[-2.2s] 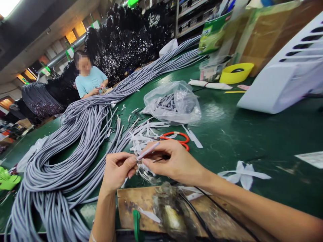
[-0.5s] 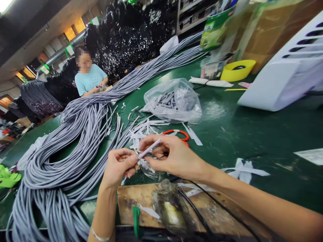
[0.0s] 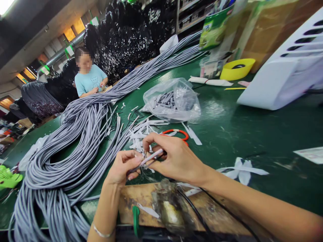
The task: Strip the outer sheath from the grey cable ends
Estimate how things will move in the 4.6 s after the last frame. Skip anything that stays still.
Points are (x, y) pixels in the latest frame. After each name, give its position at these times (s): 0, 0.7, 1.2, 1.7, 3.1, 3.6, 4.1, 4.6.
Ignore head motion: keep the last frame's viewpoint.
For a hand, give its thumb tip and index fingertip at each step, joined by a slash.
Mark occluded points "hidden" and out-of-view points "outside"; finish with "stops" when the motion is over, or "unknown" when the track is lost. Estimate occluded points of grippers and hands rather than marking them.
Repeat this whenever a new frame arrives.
grey cable: (142, 163) (130, 152) (132, 155) (133, 159) (119, 156) (131, 150) (129, 159) (133, 154)
thin dark blade: (160, 155) (159, 163) (151, 160) (146, 170) (133, 144) (149, 148) (155, 151) (161, 138)
left hand: (144, 159)/(142, 164) (129, 146)/(128, 148) (133, 148)/(132, 149) (129, 147)/(127, 150) (112, 141)/(112, 140) (136, 154)/(138, 145) (126, 147)/(127, 151) (137, 155)/(139, 158)
right hand: (150, 156)/(148, 154) (138, 156)/(140, 145) (135, 152)/(137, 157) (136, 151)/(136, 156) (118, 144)/(124, 150) (131, 148)/(135, 152) (134, 149)/(136, 155) (140, 137)/(139, 140)

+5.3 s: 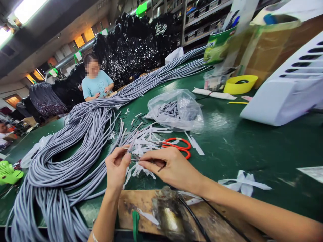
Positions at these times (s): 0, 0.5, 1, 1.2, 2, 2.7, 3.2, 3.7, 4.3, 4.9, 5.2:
grey cable: (128, 152) (136, 157) (142, 161) (143, 161) (137, 157) (134, 159) (139, 164) (133, 161) (138, 160) (121, 160) (125, 159)
thin dark blade: (162, 167) (171, 142) (168, 154) (171, 169) (166, 150) hidden hidden hidden hidden (160, 151) (159, 143)
left hand: (133, 153)/(133, 148) (136, 155)/(133, 162) (142, 160)/(147, 161) (143, 160)/(151, 161) (136, 156)/(142, 157) (135, 157)/(140, 158) (142, 159)/(147, 162) (139, 158)/(143, 162) (137, 158)/(143, 158) (113, 146)/(120, 157) (123, 152)/(119, 158)
right hand: (139, 163)/(139, 169) (150, 142)/(146, 143) (146, 151)/(158, 164) (145, 156)/(164, 169) (147, 146)/(143, 145) (153, 147)/(153, 151) (148, 147)/(156, 163) (156, 153)/(147, 156) (150, 156)/(146, 160) (149, 152)/(150, 159) (148, 143)/(148, 146)

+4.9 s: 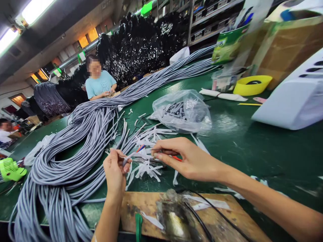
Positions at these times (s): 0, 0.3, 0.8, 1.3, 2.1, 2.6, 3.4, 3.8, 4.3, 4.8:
grey cable: (126, 160) (129, 159) (136, 154) (130, 150) (134, 152) (133, 153) (132, 160) (138, 161) (146, 160) (137, 168)
black thread snips: (154, 163) (154, 163) (154, 163) (154, 163) (154, 163) (150, 162) (145, 159) (147, 161) (168, 162) (168, 157)
thin dark blade: (167, 153) (166, 144) (163, 154) (162, 150) hidden hidden hidden hidden hidden hidden
left hand: (117, 146)/(124, 157) (128, 152)/(123, 158) (139, 156)/(140, 153) (133, 154)/(135, 151) (135, 152)/(134, 148) (136, 153)/(131, 148) (134, 163)/(138, 178) (138, 163)/(145, 181) (145, 159)/(148, 163) (128, 148)/(133, 157)
right hand: (155, 153)/(155, 161) (154, 143)/(153, 147) (151, 152)/(150, 159) (148, 155)/(157, 163) (164, 157)/(162, 159) (162, 161)/(160, 161) (145, 157)/(143, 167) (146, 156)/(148, 168) (149, 158)/(152, 166) (151, 155)/(163, 166)

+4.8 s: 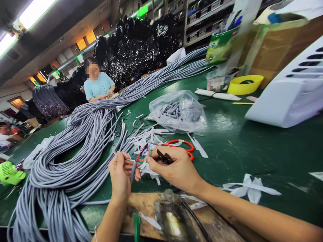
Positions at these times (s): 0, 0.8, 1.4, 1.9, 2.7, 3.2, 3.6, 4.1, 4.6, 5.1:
grey cable: (134, 169) (133, 171) (131, 171) (122, 155) (117, 165) (123, 166) (116, 160) hidden hidden hidden
grey cable: hidden hidden hidden hidden hidden hidden hidden hidden (114, 166) (120, 144)
red-handled scissors: (177, 147) (177, 147) (177, 147) (173, 151) (149, 157) (147, 164) (158, 156) (161, 156) (164, 155) (164, 155)
black thread snips: (164, 158) (159, 160) (157, 156) (145, 176) stops
left hand: (124, 150)/(130, 158) (135, 155)/(133, 159) (134, 156)/(129, 157) (127, 153)/(118, 149) (118, 160)/(124, 162) (122, 163)/(133, 162) (127, 157)/(118, 145) outside (116, 166)/(117, 163) (121, 145)/(120, 143)
right hand: (147, 156)/(158, 167) (146, 156)/(157, 168) (140, 155)/(147, 168) (175, 150)/(169, 149) (141, 156)/(146, 154) (139, 163)/(144, 163) (143, 151)/(157, 160) (166, 148)/(165, 151) (163, 152)/(160, 152) (164, 147)/(158, 148)

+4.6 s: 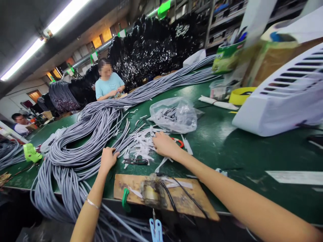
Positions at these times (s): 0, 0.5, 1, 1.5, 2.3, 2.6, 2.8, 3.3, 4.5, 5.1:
grey cable: (116, 153) (122, 135) (134, 132) (142, 137) (140, 138) (137, 138) (138, 138) (141, 139) (133, 139) (138, 138)
thin dark blade: hidden hidden (152, 136) (150, 132) (159, 127) hidden hidden hidden hidden hidden
left hand: (118, 153)/(119, 151) (123, 136)/(122, 135) (135, 135)/(137, 135) (140, 139)/(143, 138) (141, 140)/(143, 136) (137, 138)/(140, 136) (138, 139)/(140, 136) (143, 141)/(145, 142) (136, 137)/(140, 140) (139, 139)/(141, 140)
right hand: (157, 146)/(155, 146) (158, 141)/(153, 143) (152, 133)/(148, 134) (149, 126)/(149, 137) (147, 128)/(149, 131) (144, 135)/(146, 144) (144, 135)/(147, 145) (144, 136)/(146, 146) (136, 151)/(138, 158) (144, 137)/(147, 143)

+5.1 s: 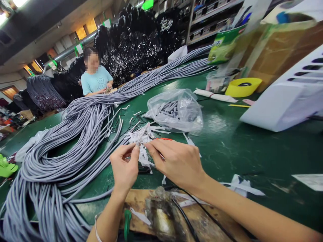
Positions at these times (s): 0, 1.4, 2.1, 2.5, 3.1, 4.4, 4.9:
grey cable: (138, 145) (131, 144) (137, 146) (134, 146) (141, 145) (138, 148) (119, 139)
thin dark blade: hidden (162, 148) (159, 157) (158, 152) (160, 150) hidden hidden
left hand: (139, 146)/(141, 146) (131, 142)/(137, 145) (135, 146)/(138, 145) (135, 143)/(140, 149) (142, 148)/(143, 150) (140, 146)/(137, 159) (126, 141)/(128, 144)
right hand: (147, 144)/(150, 151) (148, 138)/(153, 149) (143, 152)/(148, 165) (144, 142)/(150, 156) (143, 142)/(150, 158) (141, 145)/(149, 161) (140, 193)/(142, 196)

